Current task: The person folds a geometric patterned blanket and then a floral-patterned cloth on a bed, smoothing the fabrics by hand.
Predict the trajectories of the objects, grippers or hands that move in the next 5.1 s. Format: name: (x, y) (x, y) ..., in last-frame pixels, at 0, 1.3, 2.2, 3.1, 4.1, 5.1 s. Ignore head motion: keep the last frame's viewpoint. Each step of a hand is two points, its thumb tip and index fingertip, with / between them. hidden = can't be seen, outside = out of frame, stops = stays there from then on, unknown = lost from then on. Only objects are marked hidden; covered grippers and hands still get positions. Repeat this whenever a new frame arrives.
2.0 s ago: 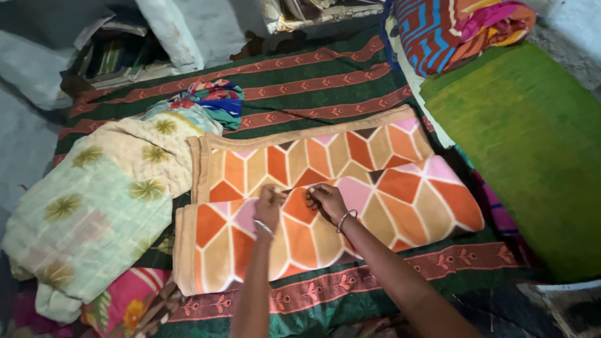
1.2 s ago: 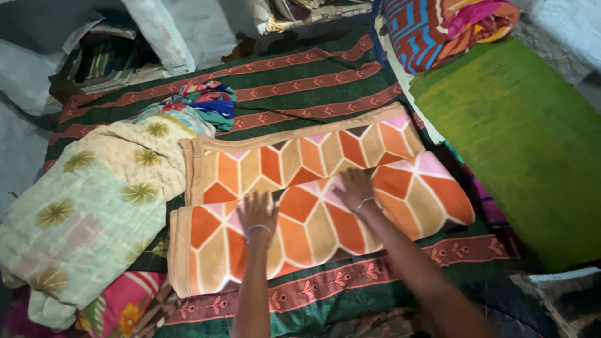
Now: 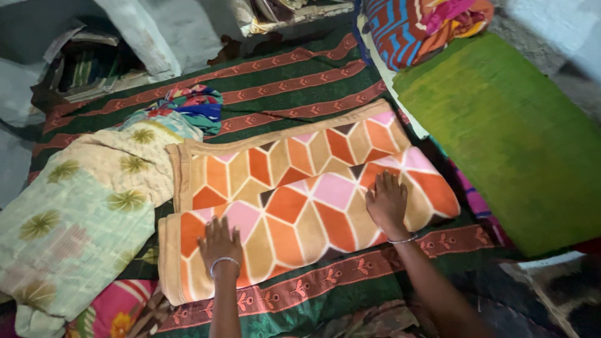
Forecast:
left hand: (236, 228)/(223, 215) (307, 245)/(298, 222) (305, 267)/(297, 227) (298, 253)/(300, 225) (284, 191)/(279, 165) (277, 179)/(267, 162)
right hand: (368, 191)/(379, 176) (317, 269)/(306, 225) (327, 262)/(304, 226) (316, 251)/(311, 225) (316, 186)/(318, 163) (311, 155)/(321, 136)

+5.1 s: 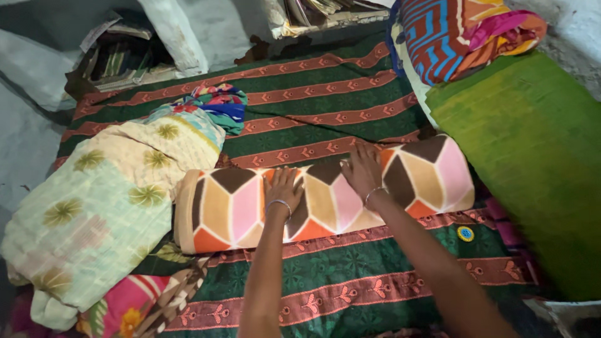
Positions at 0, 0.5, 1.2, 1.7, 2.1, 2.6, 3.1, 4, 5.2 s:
left hand: (302, 186)/(294, 167) (262, 183)/(252, 167) (233, 184)/(216, 172) (222, 185)/(207, 173) (274, 175)/(262, 161) (273, 183)/(261, 170) (274, 184)/(262, 170) (272, 184)/(260, 171) (232, 190)/(217, 177)
right hand: (340, 164)/(353, 145) (349, 180)/(360, 157) (400, 161)/(413, 142) (399, 160)/(411, 142) (398, 160)/(410, 142) (379, 163)/(392, 146) (294, 189)/(305, 165) (377, 167)/(394, 151) (381, 167)/(396, 149)

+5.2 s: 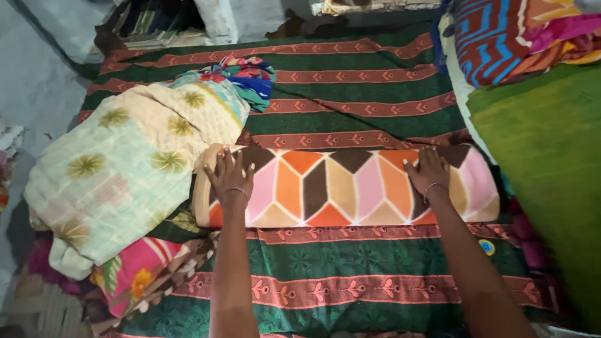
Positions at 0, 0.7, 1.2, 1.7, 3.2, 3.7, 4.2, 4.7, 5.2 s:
left hand: (252, 166)/(239, 151) (267, 182)/(254, 166) (266, 183)/(253, 166) (264, 184)/(252, 166) (322, 194)/(317, 174) (282, 200)/(269, 184) (335, 219)/(332, 211) (316, 215)/(320, 216) (282, 216)/(286, 212)
right hand: (406, 163)/(424, 147) (418, 159)/(441, 148) (418, 162)/(442, 149) (427, 162)/(464, 151) (365, 178)/(381, 162) (365, 180)/(381, 163) (390, 192)/(417, 180) (413, 200)/(448, 214) (428, 205)/(433, 206)

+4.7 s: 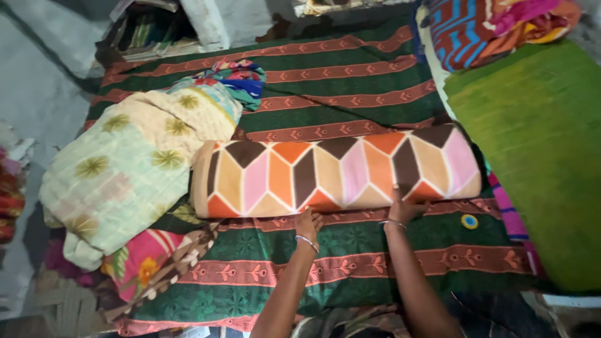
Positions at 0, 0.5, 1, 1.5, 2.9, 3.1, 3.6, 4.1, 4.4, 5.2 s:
orange geometric patterned blanket: (335, 174) (337, 178) (336, 179) (342, 179) (342, 136) (363, 120) (348, 185) (349, 185) (358, 160) (390, 90)
left hand: (307, 206)/(312, 207) (274, 208)/(279, 205) (253, 208)/(254, 202) (248, 210)/(252, 203) (240, 116)/(246, 109) (259, 96)/(274, 89) (289, 155)/(303, 152) (315, 190)/(297, 187) (323, 158)/(298, 163) (389, 160)/(372, 149)
right hand: (398, 183)/(433, 195) (413, 186)/(419, 188) (417, 191)/(417, 184) (441, 197)/(425, 189) (411, 177)/(396, 169) (405, 168)/(392, 161) (395, 171)/(386, 170) (375, 173)/(369, 173) (387, 152)/(385, 135) (417, 116)/(422, 116)

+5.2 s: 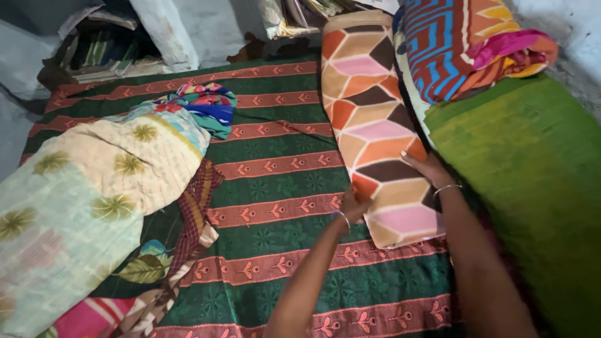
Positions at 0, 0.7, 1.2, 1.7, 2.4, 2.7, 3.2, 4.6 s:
orange geometric patterned blanket: (376, 127) (396, 137) (401, 139) (402, 140) (399, 141) (398, 143) (402, 147) (402, 147)
left hand: (376, 201)/(358, 186) (408, 225)/(382, 200) (417, 232)/(382, 216) (415, 242)/(398, 237) (297, 235)/(282, 220) (289, 242)/(275, 227) (288, 243)/(274, 227) (81, 248)/(82, 249)
right hand: (404, 155)/(409, 153) (426, 168)/(439, 154) (410, 166)/(426, 148) (388, 177)/(408, 155) (401, 203)/(438, 183) (399, 211)/(434, 191) (316, 241)/(334, 222) (314, 243)/(331, 224)

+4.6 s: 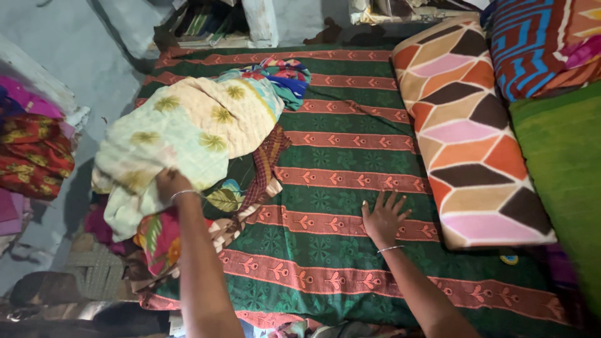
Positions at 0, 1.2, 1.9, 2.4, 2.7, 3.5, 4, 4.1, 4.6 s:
pale floral-patterned cloth: (178, 141) (253, 155) (314, 165) (317, 166) (319, 165) (307, 169) (308, 172) (305, 170) (310, 147)
left hand: (174, 168)/(174, 169) (260, 148)/(244, 152) (401, 220)/(415, 209) (329, 185)/(320, 169) (356, 178)/(347, 157) (336, 150)/(344, 126) (313, 141)/(316, 126) (333, 138)/(337, 120) (246, 114)/(242, 93)
right hand: (366, 203)/(384, 189) (369, 201)/(388, 188) (361, 203)/(374, 187) (358, 205)/(369, 189) (359, 204)/(369, 188) (361, 201)/(373, 185) (366, 205)/(371, 192) (367, 209)/(369, 196) (390, 160)/(383, 161)

